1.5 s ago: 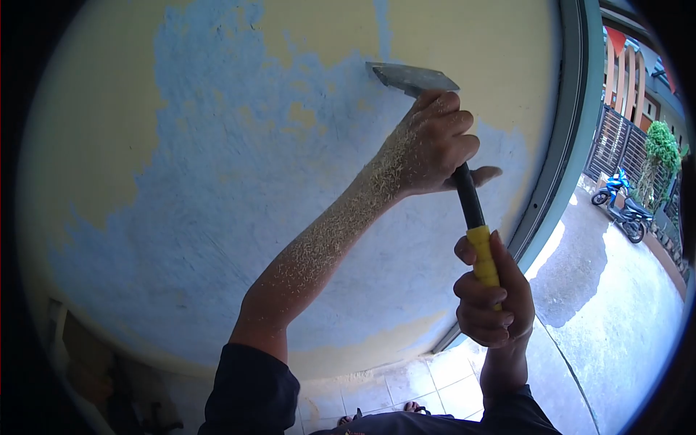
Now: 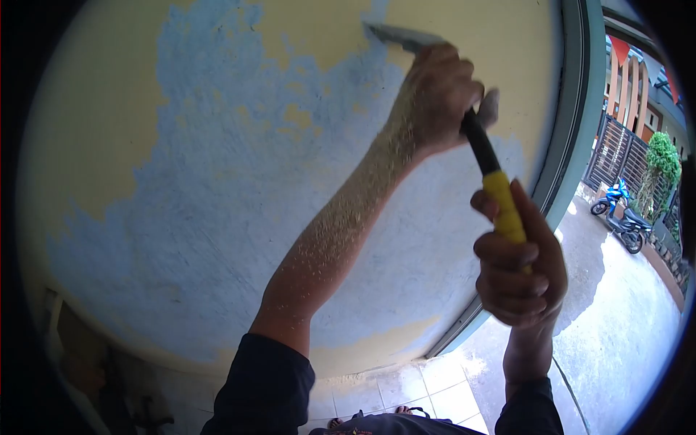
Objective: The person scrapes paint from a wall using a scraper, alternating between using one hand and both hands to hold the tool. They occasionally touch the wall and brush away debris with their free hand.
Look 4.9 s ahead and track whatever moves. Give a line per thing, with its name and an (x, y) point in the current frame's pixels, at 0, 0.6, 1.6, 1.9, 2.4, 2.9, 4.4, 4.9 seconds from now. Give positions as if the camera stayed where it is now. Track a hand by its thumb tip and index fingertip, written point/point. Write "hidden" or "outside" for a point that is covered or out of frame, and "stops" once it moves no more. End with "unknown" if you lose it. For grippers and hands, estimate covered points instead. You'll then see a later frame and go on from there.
paint scraper with black and yellow handle: (477, 138) (466, 123) (458, 64) (438, 214) (449, 140) (456, 174) (442, 96) (439, 19)
left hand: (490, 90)/(457, 106) (475, 74)/(450, 91) (464, 34)/(445, 42) (445, 162)/(431, 181) (460, 85)/(435, 101) (467, 127)/(451, 138) (455, 43)/(425, 60) (449, 6)/(424, 14)
right hand: (513, 190)/(500, 206) (501, 176)/(484, 188) (502, 112)/(481, 110) (466, 260)/(445, 276) (485, 196)/(465, 208) (485, 226)/(465, 239) (482, 149)/(456, 149) (494, 64)/(449, 48)

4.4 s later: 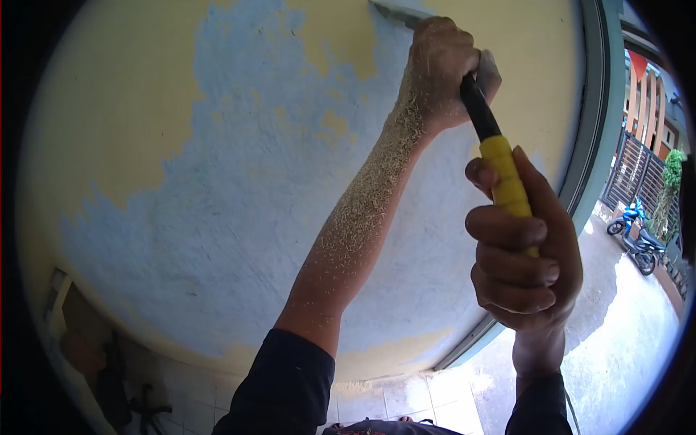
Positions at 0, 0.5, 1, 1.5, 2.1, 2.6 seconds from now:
paint scraper with black and yellow handle: (477, 109) (476, 35) (463, 142) (456, 151) (450, 19) (456, 175)
left hand: (488, 59)/(461, 74) (483, 23)/(460, 29) (471, 95)/(451, 109) (469, 109)/(449, 113) outside (466, 116)/(445, 131)
right hand: (513, 161)/(493, 159) (527, 81)/(491, 66) (502, 201)/(480, 214) (494, 204)/(470, 220) (497, 53)/(453, 34) (489, 226)/(459, 236)

